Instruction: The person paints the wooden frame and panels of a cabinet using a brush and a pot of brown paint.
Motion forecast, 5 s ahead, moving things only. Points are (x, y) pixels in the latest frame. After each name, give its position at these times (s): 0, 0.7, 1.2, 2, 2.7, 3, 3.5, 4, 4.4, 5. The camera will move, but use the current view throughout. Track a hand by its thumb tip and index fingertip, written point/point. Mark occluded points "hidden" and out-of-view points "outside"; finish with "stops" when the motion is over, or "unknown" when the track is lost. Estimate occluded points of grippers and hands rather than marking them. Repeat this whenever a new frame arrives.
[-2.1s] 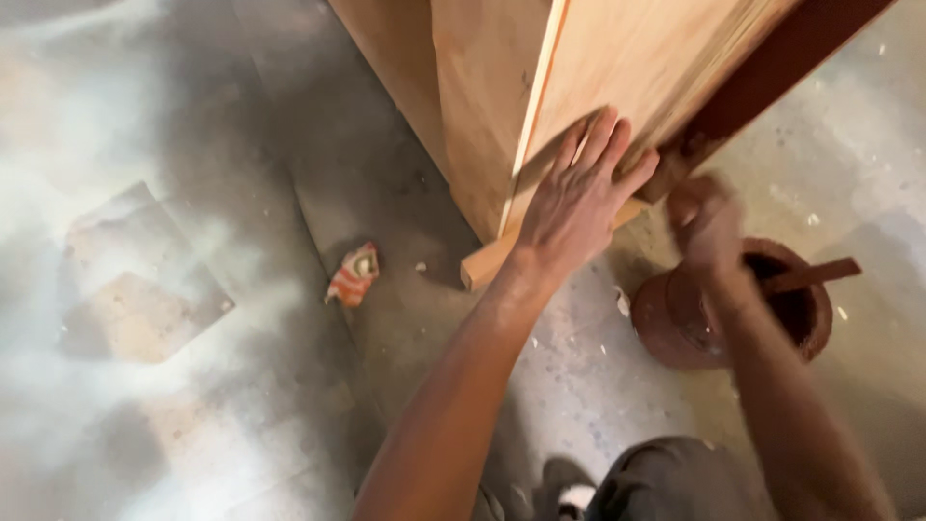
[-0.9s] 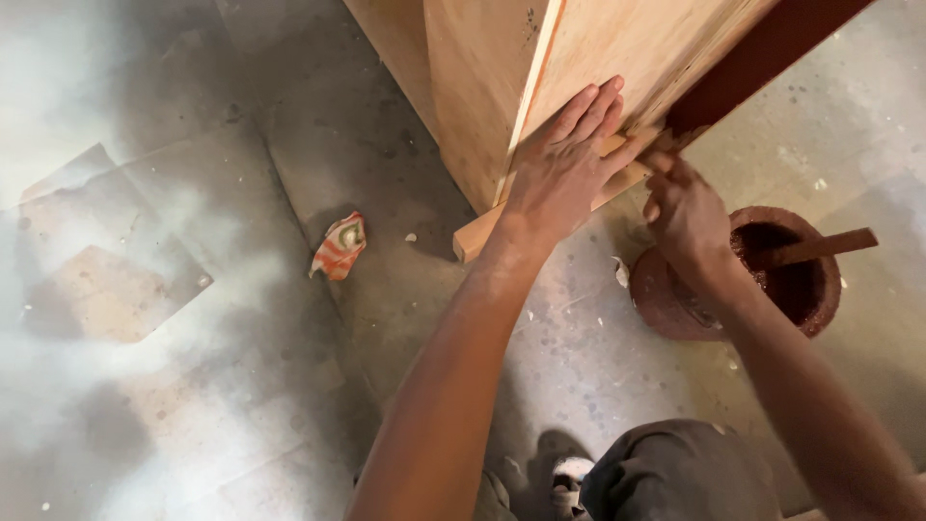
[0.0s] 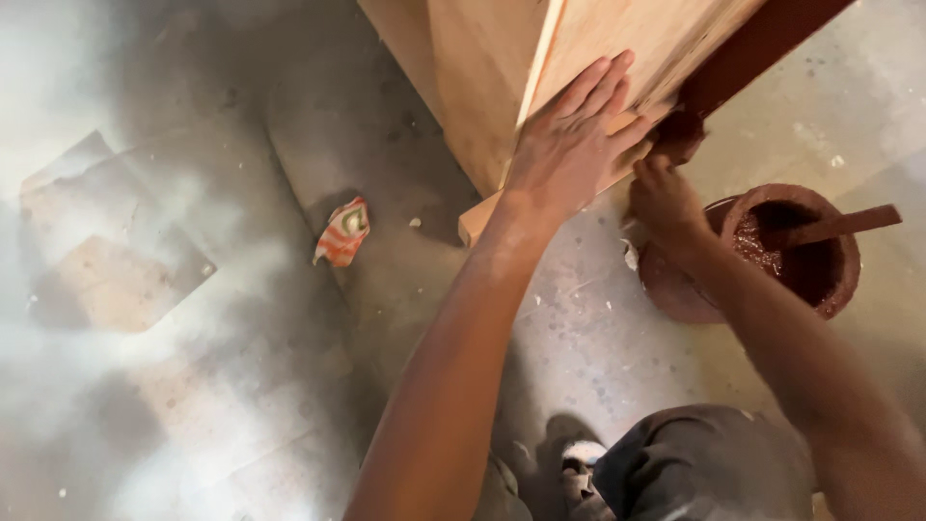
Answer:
wooden-handled paintbrush: (663, 156) (671, 140) (672, 140) (704, 135) (665, 143) (647, 200) (899, 275) outside (917, 86) (721, 127)
left hand: (603, 137)/(637, 116) (595, 139)/(616, 115) (572, 143)/(624, 129) (571, 143)/(626, 130) (561, 148)/(618, 137) (565, 150)/(619, 139) (572, 155)/(613, 139) (594, 147)/(641, 114) (608, 131)/(662, 89) (605, 131)/(639, 97)
right hand: (625, 226)/(638, 199) (653, 176)/(653, 167) (641, 211)/(655, 177) (690, 216)/(688, 181) (650, 222)/(655, 199) (652, 221)/(651, 206) (907, 264)/(892, 272) outside outside (754, 85)/(725, 97)

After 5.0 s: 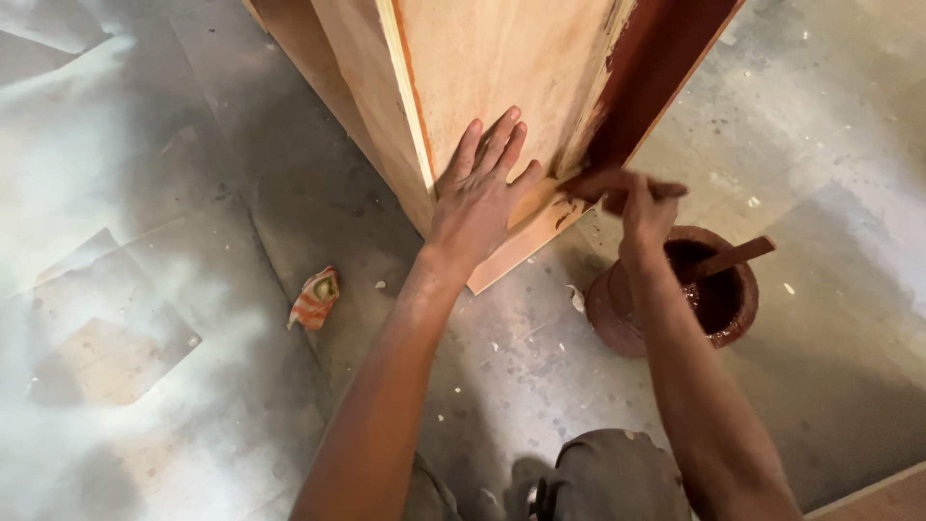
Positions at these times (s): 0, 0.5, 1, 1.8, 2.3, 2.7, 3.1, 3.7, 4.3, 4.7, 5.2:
wooden-handled paintbrush: (615, 184) (599, 193) (623, 185) (586, 194) (682, 134) (618, 146) outside hidden hidden outside outside
left hand: (508, 190)/(532, 163) (505, 190)/(532, 167) (501, 182)/(533, 165) (504, 196)/(532, 160) (511, 198)/(543, 154) (516, 197)/(553, 144) (508, 182)/(544, 133) (513, 173)/(551, 123) (530, 90)/(583, 8) (529, 3)/outside (550, 5)/outside
right hand: (631, 150)/(615, 160) (634, 177)/(618, 182) (622, 197)/(606, 199) (636, 182)/(608, 183) (696, 172)/(669, 158) (654, 133)/(605, 140) (792, 28)/(721, 46) outside outside outside outside

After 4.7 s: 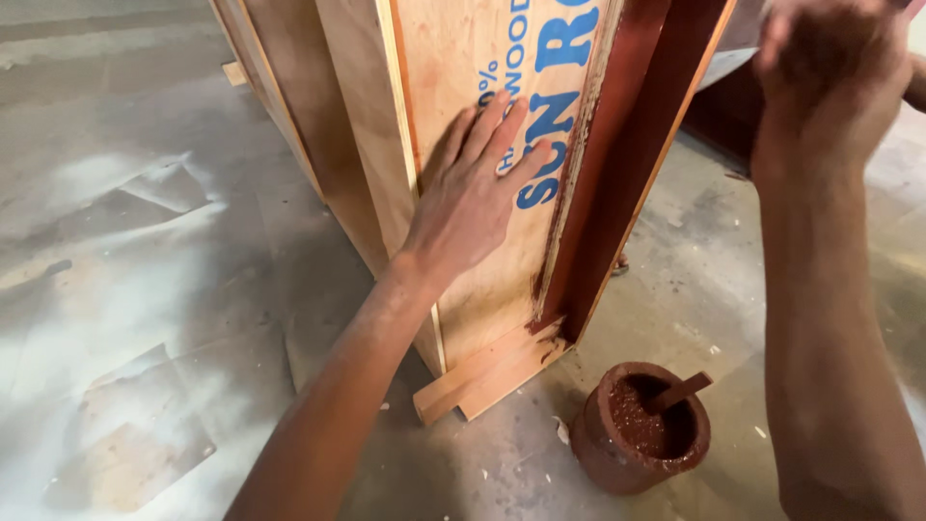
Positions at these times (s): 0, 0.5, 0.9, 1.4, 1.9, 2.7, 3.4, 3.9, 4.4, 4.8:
wooden-handled paintbrush: (810, 22) outside outside outside outside (697, 248) (731, 454) (731, 433) (740, 470) (622, 267)
left hand: (503, 187)/(544, 147) (515, 189)/(557, 149) (511, 199)/(554, 159) (498, 227)/(543, 186) (519, 257)/(564, 215) (497, 290)/(519, 249) (464, 335)/(497, 289) (461, 326)/(505, 283) (450, 302)/(487, 255) (456, 268)/(476, 204)
right hand: (833, 6)/(774, 24) outside (773, 15)/outside outside (761, 7)/outside (734, 256)/(705, 255) (735, 435)/(731, 449) (740, 430)/(728, 433) (764, 458)/(740, 454) (646, 320)/(640, 287)

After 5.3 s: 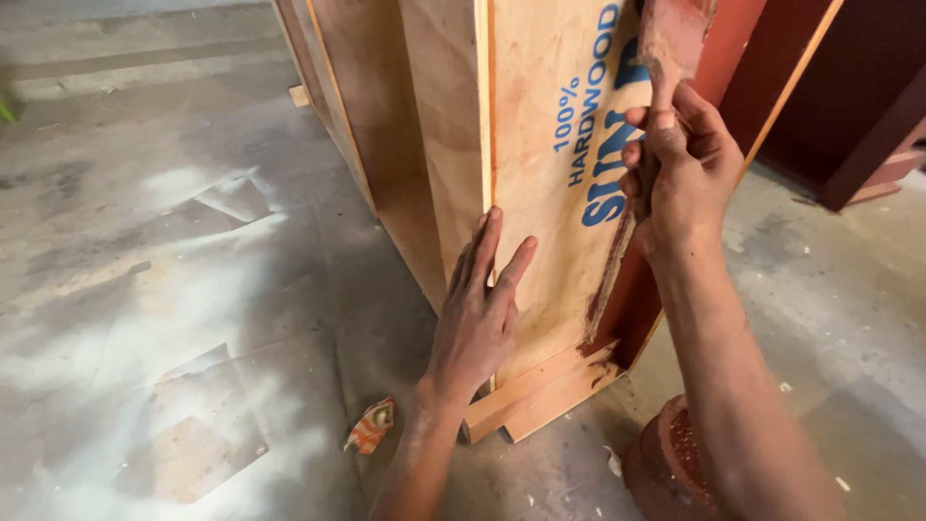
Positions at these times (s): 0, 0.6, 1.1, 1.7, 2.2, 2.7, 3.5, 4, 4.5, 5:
wooden-handled paintbrush: (664, 84) (638, 44) (683, 40) (559, 118) (419, 151) (390, 220) (763, 55) (785, 72) (663, 187) (613, 306)
left hand: (506, 291)/(532, 234) (495, 295)/(513, 237) (471, 288)/(484, 237) (424, 284)/(413, 244) (413, 282)/(379, 248) (448, 279)/(417, 243) (517, 311)/(541, 283) (530, 323)/(554, 296) (530, 314)/(551, 276) (551, 312)/(564, 272)
right hand: (672, 83)/(681, 54) (615, 51)/(607, 36) (684, 54)/(707, 18) (537, 160)/(552, 115) (411, 200)/(429, 139) (418, 289)/(419, 251) (766, 66)/(747, 57) (741, 102)/(726, 97) (660, 264)/(651, 257) (624, 324)/(621, 319)

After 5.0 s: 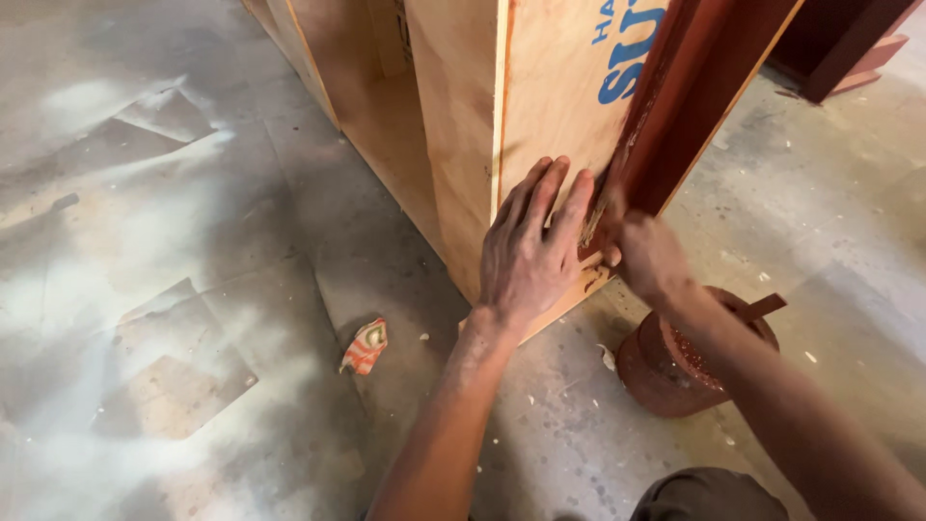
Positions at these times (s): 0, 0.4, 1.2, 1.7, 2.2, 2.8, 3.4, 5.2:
wooden-handled paintbrush: (613, 210) (712, 58) (583, 249) (590, 241) (581, 255) (589, 249) (647, 198) (541, 291)
left hand: (566, 213)/(590, 165) (547, 227)/(584, 176) (555, 238)/(579, 187) (542, 226)/(581, 187) (542, 225)/(588, 186) (540, 226)/(593, 181) (543, 226)/(594, 184) (527, 208)/(574, 170)
right hand: (624, 228)/(622, 223) (693, 140)/(675, 144) (583, 270)/(580, 249) (591, 276)/(583, 259) (576, 262)/(574, 243) (578, 263)/(578, 244) (634, 233)/(625, 226) (539, 287)/(536, 284)

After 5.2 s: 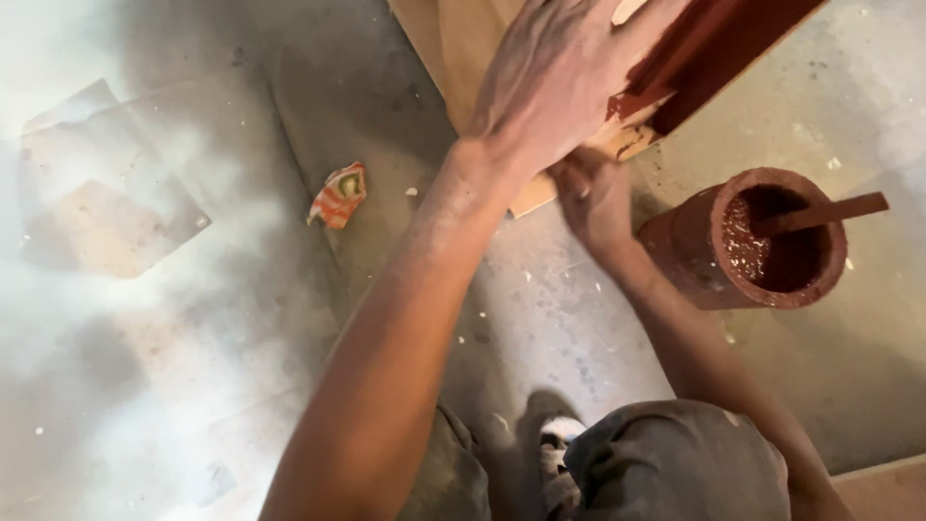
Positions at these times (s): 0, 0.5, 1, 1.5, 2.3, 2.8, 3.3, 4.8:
wooden-handled paintbrush: (572, 166) (664, 86) (641, 125) (574, 176) (507, 219) (621, 229) (654, 184) (685, 136)
left hand: (584, 36)/outside (583, 38)/outside (592, 44)/outside (587, 55)/(668, 9) (560, 47)/(661, 7) (569, 47)/(669, 5) (585, 60)/(658, 18) (596, 87)/(664, 36)
right hand: (570, 160)/(567, 156) (679, 98)/(663, 113) (641, 166)/(626, 140) (577, 198)/(569, 198) (506, 244)/(482, 229) (626, 246)/(616, 237) (660, 193)/(648, 191) (691, 168)/(665, 158)

